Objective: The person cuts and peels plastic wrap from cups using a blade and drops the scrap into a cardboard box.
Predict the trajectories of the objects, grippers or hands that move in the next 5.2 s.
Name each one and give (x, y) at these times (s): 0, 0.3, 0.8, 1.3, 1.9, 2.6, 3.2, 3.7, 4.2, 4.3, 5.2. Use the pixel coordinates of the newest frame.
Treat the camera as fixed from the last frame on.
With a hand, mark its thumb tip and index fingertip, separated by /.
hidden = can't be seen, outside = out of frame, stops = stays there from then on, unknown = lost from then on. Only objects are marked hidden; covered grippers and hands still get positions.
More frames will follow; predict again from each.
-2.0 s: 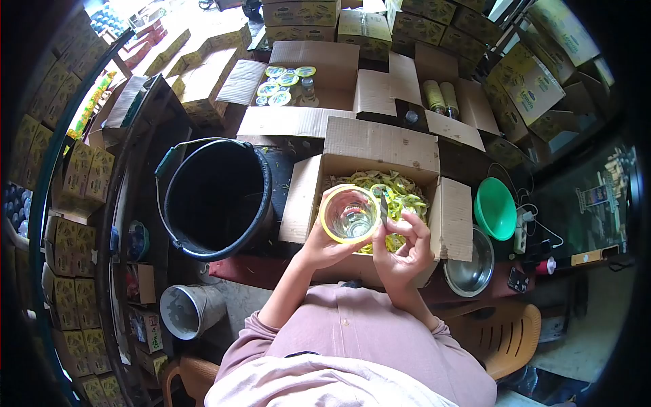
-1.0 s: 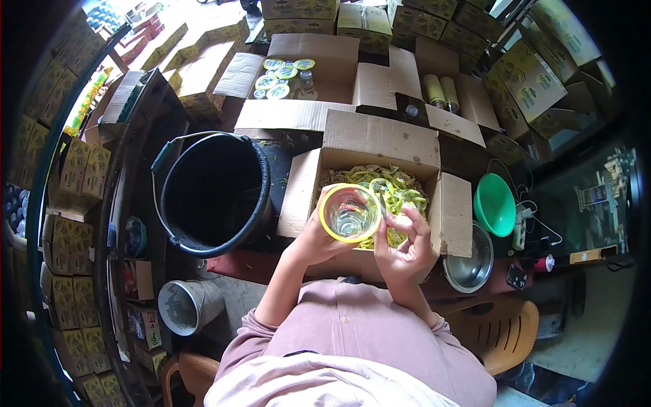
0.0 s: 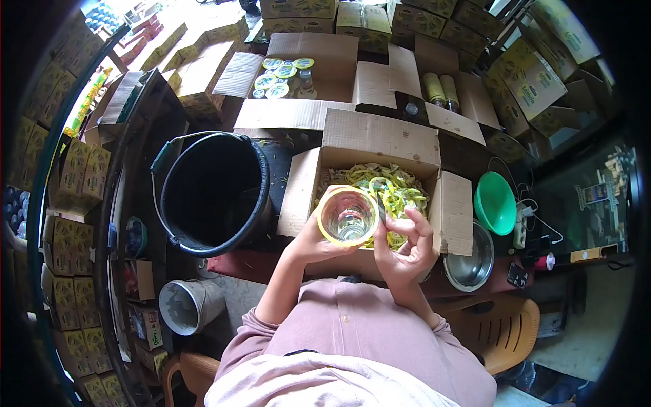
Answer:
metal cutter blade: (381, 208) (381, 206) (388, 191) (356, 210) (350, 238) (374, 209) (381, 205) (387, 201) (393, 180) (400, 191) (434, 240)
clear plastic cup with yellow rim: (348, 217) (348, 220) (336, 218) (307, 221) (319, 238) (321, 227) (264, 248) (252, 252) (252, 253) (253, 253) (363, 237)
left hand: (361, 248)/(355, 192) (359, 253)/(359, 196) (348, 249)/(346, 196) (320, 242)/(306, 185) (338, 271)/(322, 207) (334, 240)/(324, 203) (269, 251)/(257, 222) (258, 255)/(244, 229) (263, 258)/(242, 231) (265, 258)/(244, 231) (373, 259)/(372, 213)
right hand: (379, 224)/(407, 207) (380, 222)/(407, 204) (387, 208)/(413, 188) (356, 227)/(374, 205) (350, 253)/(355, 245) (371, 210)/(378, 195) (409, 223)/(412, 212) (398, 197)/(395, 184) (401, 187)/(398, 170) (397, 192)/(405, 169) (433, 243)/(451, 228)

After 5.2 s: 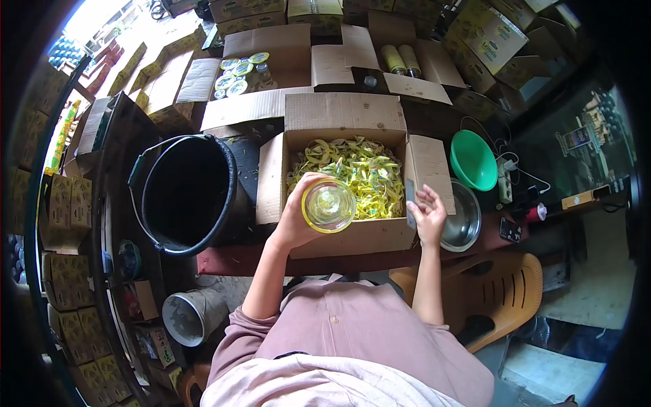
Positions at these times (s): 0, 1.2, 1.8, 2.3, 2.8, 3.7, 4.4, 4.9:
metal cutter blade: (410, 201) (435, 199) (446, 186) (438, 178) (432, 169) (408, 154) (417, 166) (323, 175)
clear plastic cup with yellow rim: (329, 206) (187, 199) (217, 99) (374, 68) (371, 98) (368, 84) stops
plastic cup with yellow lemon label: (259, 60) (259, 60) (259, 60) (259, 60) (259, 60) (259, 60) (269, 55) (176, 177)
left hand: (342, 225)/(330, 178) (182, 199)/(184, 186) (210, 91)/(218, 86) (368, 70)/(364, 62) (374, 100)/(374, 83) (267, 83)/(265, 80) (276, 54)/(266, 48) (179, 178)/(173, 162)
right hand: (409, 204)/(424, 186) (434, 198)/(448, 188) (443, 188)/(456, 178) (437, 179)/(447, 171) (432, 172)/(442, 164) (405, 157)/(417, 149) (414, 169)/(426, 155) (323, 179)/(326, 168)

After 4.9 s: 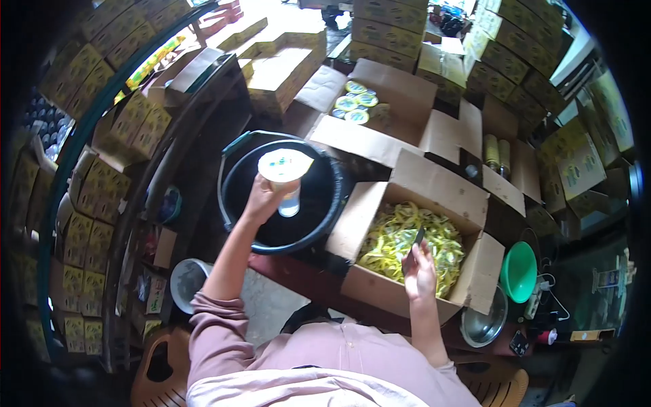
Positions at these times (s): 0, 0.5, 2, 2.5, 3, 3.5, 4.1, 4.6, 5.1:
metal cutter blade: (416, 244) (293, 188) (296, 190) (284, 180) (276, 180) (275, 185) (280, 190) (292, 199) (324, 218)
plastic cup with yellow lemon label: (286, 178) (275, 190) (275, 192) (282, 188) (281, 187) (282, 188) (283, 189) (283, 187) (267, 205)
left hand: (295, 185)/(293, 164) (291, 206)/(279, 176) (291, 208)/(279, 175) (292, 201)/(274, 170) (292, 201)/(273, 170) (292, 202)/(274, 170) (293, 202)/(274, 170) (289, 201)/(273, 170) (283, 212)/(288, 188)
right hand: (415, 249)/(420, 240) (307, 199)/(299, 183) (320, 198)/(302, 190) (296, 191)/(289, 181) (284, 192)/(277, 179) (285, 194)/(279, 183) (292, 201)/(287, 194) (304, 209)/(298, 202) (325, 230)/(337, 207)

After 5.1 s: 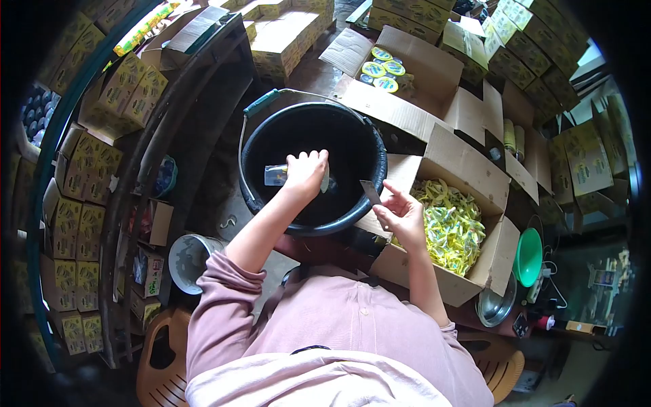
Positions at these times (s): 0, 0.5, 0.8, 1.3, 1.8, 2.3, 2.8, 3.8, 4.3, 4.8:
metal cutter blade: (371, 194) (388, 214) (414, 212) (419, 205) (416, 203) (414, 203) (416, 203) (397, 174) (365, 169) (362, 168)
plastic cup with yellow lemon label: (295, 176) (290, 171) (290, 158) (295, 168) (308, 206) (309, 208) (308, 206) (342, 167) stops
left hand: (314, 184)/(321, 157) (306, 178)/(312, 160) (304, 175)/(313, 144) (309, 185)/(312, 156) (309, 223)/(297, 206) (310, 223)/(296, 210) (309, 221)/(298, 206) (342, 185)/(338, 148) (357, 188)/(337, 150) (356, 187)/(340, 151)
right hand: (374, 208)/(384, 182) (393, 221)/(384, 194) (418, 221)/(400, 189) (425, 211)/(405, 186) (418, 209)/(416, 191) (415, 210)/(417, 196) (417, 211)/(421, 197) (402, 181)/(402, 173) (386, 179)/(379, 169) (381, 180)/(372, 169)

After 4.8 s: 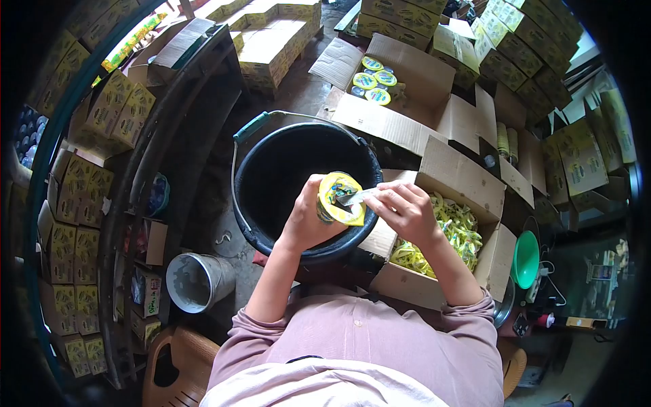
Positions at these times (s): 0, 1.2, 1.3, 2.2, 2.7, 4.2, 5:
metal cutter blade: (359, 197) (357, 200) (352, 194) (354, 189) (357, 189) (396, 172) (432, 195)
plastic cup with yellow lemon label: (339, 200) (343, 204) (339, 201) (340, 193) (342, 198) (358, 204) (354, 194)
left hand: (354, 216)/(336, 181) (352, 225)/(353, 197) (349, 224)/(348, 194) (350, 207)/(334, 173) (353, 219)/(348, 188) (370, 230)/(372, 204) (369, 217)/(362, 180)
right hand: (379, 209)/(370, 198) (369, 193)/(361, 175) (369, 191)/(360, 172) (371, 188)/(362, 168) (368, 187)/(359, 169) (382, 193)/(377, 167) (380, 187)/(374, 161)

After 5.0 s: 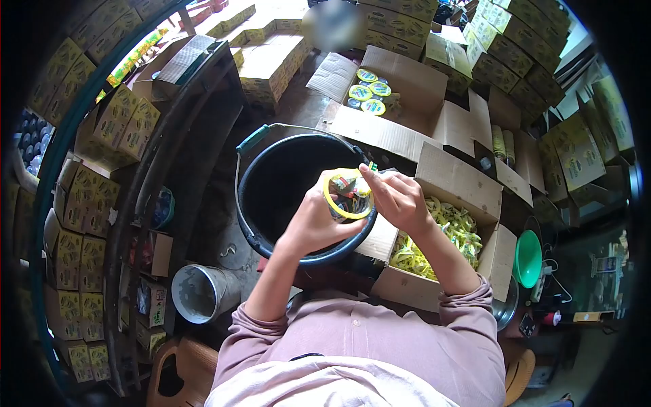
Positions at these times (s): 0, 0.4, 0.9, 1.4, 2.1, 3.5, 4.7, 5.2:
metal cutter blade: (420, 193) (436, 203) (514, 267) (519, 304) hidden (532, 282) (536, 270) (533, 273)
plastic cup with yellow lemon label: (348, 196) (395, 236) (480, 305) (513, 324) (516, 301) (513, 278) stops
left hand: (362, 217)/(355, 183) (404, 262)/(410, 227) (478, 321)/(490, 312) (500, 323)/(517, 333) (510, 323)/(523, 293) (515, 290)/(523, 261) (512, 300)/(523, 260) (508, 301)/(516, 259)
right hand: (372, 189)/(364, 164) (421, 223)/(424, 204) (497, 286)/(504, 279) (523, 303)/(528, 298) (492, 276)/(497, 243) (525, 288)/(535, 286) (530, 280)/(537, 277) (526, 281)/(536, 279)

